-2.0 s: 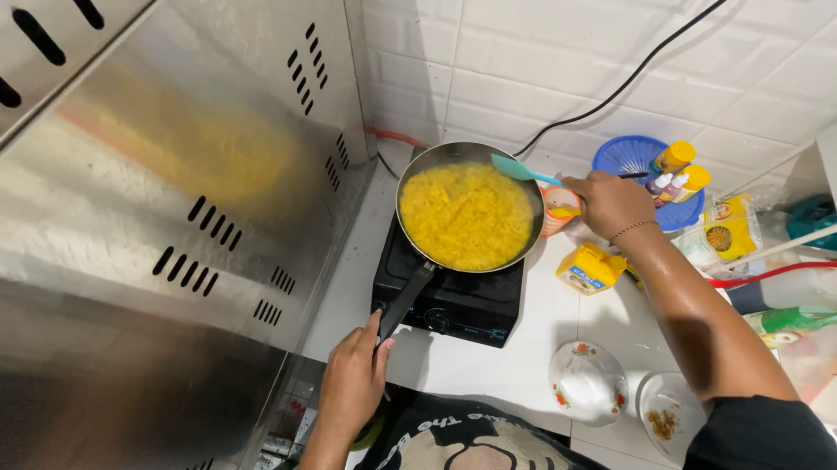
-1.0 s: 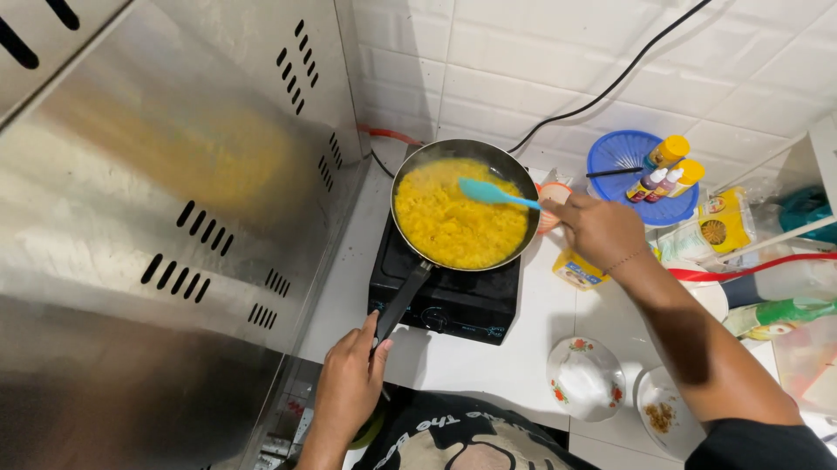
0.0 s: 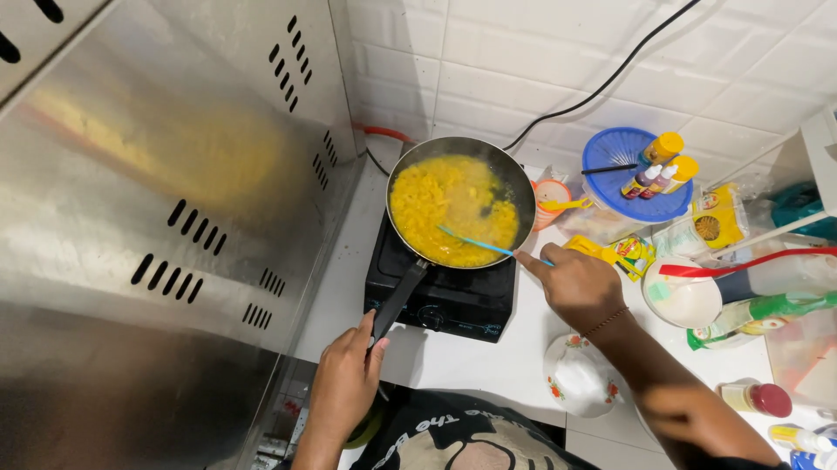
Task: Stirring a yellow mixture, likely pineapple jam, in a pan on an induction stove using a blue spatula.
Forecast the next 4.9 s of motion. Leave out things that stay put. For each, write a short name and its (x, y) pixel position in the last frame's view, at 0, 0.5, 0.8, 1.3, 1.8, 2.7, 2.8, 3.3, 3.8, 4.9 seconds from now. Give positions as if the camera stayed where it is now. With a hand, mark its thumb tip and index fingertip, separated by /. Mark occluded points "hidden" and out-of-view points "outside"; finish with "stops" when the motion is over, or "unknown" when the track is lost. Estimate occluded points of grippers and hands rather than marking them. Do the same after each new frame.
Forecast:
blue silicone spatula: (487, 247) (531, 179) (497, 211) (501, 218) (501, 208) (489, 196) (499, 192) (499, 209) (504, 207) (519, 206)
left hand: (384, 342)/(374, 311) (383, 343)/(373, 311) (384, 343)/(373, 311) (385, 343)/(373, 310) (385, 344)/(374, 311) (386, 344)/(374, 311) (386, 344)/(373, 312) (388, 343)/(374, 312) (386, 342)/(375, 311) (426, 313)/(421, 329)
right hand: (547, 269)/(518, 252) (569, 202)/(555, 190) (529, 222)/(515, 212) (569, 241)/(543, 225) (535, 223)/(523, 213) (536, 224)/(523, 206) (538, 223)/(525, 205) (539, 236)/(529, 222) (543, 234)/(532, 220) (556, 246)/(549, 232)

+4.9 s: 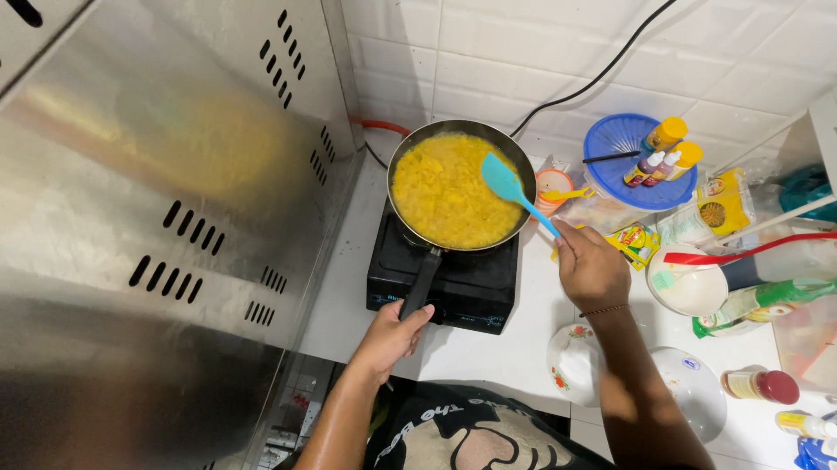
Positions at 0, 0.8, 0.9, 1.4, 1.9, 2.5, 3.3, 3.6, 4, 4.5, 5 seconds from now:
blue silicone spatula: (522, 198) (492, 199) (485, 214) (494, 199) (506, 212) (480, 208) (456, 202) (448, 217) (461, 188) (465, 196) (496, 188)
left hand: (430, 308)/(425, 325) (406, 325)/(414, 336) (405, 325)/(413, 335) (401, 323)/(409, 333) stops
right hand: (560, 238)/(553, 224) (538, 227)/(526, 213) (537, 236)/(524, 221) (542, 228)/(530, 214) (567, 226)/(547, 218) (520, 227)/(512, 219) (501, 225)/(489, 213) (496, 232)/(479, 224) (503, 210)/(493, 200) (511, 220)/(498, 208) (538, 209)/(526, 198)

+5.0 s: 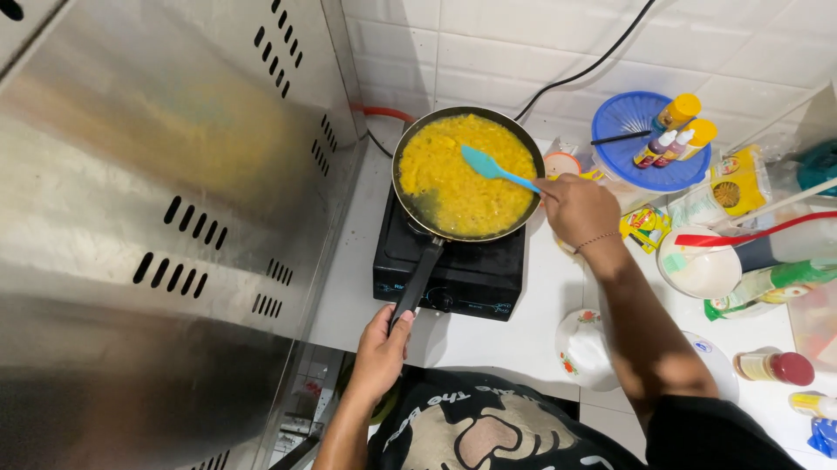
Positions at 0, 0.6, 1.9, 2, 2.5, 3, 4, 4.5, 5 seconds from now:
blue silicone spatula: (502, 172) (505, 171) (501, 159) (503, 154) (494, 137) (480, 141) (516, 164) (506, 135) (478, 133)
right hand: (546, 193)/(533, 181) (549, 193)/(539, 183) (529, 126)/(539, 133) (538, 114)/(542, 123) (551, 116)/(524, 122) (527, 121)/(507, 129) (566, 144)/(546, 149) (546, 102)/(542, 123) (511, 96)/(515, 118)

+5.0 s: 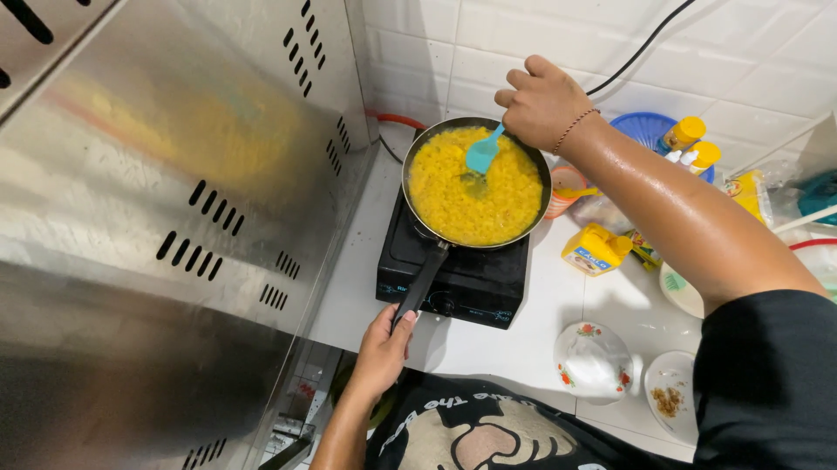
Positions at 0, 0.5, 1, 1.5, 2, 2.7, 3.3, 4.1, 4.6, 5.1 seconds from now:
blue silicone spatula: (490, 141) (496, 150) (445, 179) (498, 174) (501, 170) (564, 181) (532, 198) (521, 182) (511, 163) (492, 165)
right hand: (524, 108)/(527, 128) (520, 121)/(523, 134) (454, 147)/(460, 161) (534, 148)/(526, 158) (550, 144)/(536, 155) (630, 217)/(616, 206) (567, 250)/(558, 233) (557, 209)/(544, 194) (555, 201)/(541, 182) (539, 185)/(519, 171)

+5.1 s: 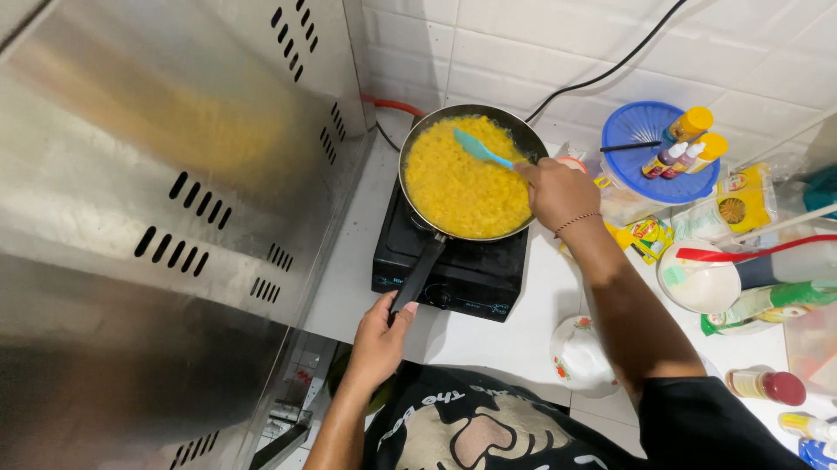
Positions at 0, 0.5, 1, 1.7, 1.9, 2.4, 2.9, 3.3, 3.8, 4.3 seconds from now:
blue silicone spatula: (489, 155) (489, 142) (491, 143) (506, 145) (531, 143) (499, 194) (515, 186) (483, 209) (541, 190) (476, 219)
right hand: (537, 177)/(517, 162) (537, 178)/(519, 160) (537, 182)/(519, 162) (547, 171)/(531, 156) (570, 168)/(551, 156) (556, 214)/(533, 200) (551, 205)/(537, 191) (539, 236)/(519, 219) (572, 223)/(559, 205) (537, 252)/(515, 229)

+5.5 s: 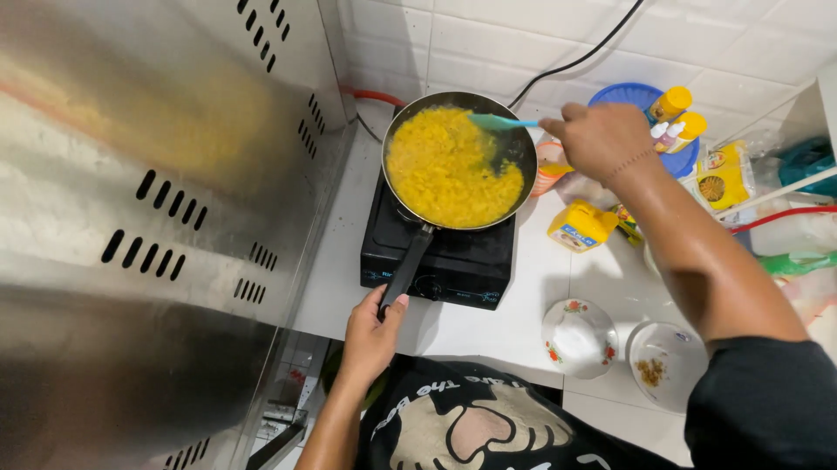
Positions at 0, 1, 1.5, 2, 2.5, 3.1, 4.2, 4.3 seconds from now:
blue silicone spatula: (510, 123) (531, 177) (497, 205) (474, 206) (413, 161) (476, 114) (528, 135) (516, 139)
left hand: (402, 300)/(406, 295) (398, 292)/(403, 300) (398, 293)/(402, 296) (401, 293)/(402, 296) (400, 294)/(404, 296) (401, 290)/(408, 303) (402, 294)/(396, 271) (402, 294)/(397, 271)
right hand: (567, 141)/(547, 130) (558, 140)/(561, 157) (529, 189)/(520, 191) (508, 188)/(502, 196) (446, 146)/(450, 156) (521, 115)/(504, 127) (567, 159)/(548, 148) (550, 155)/(534, 147)

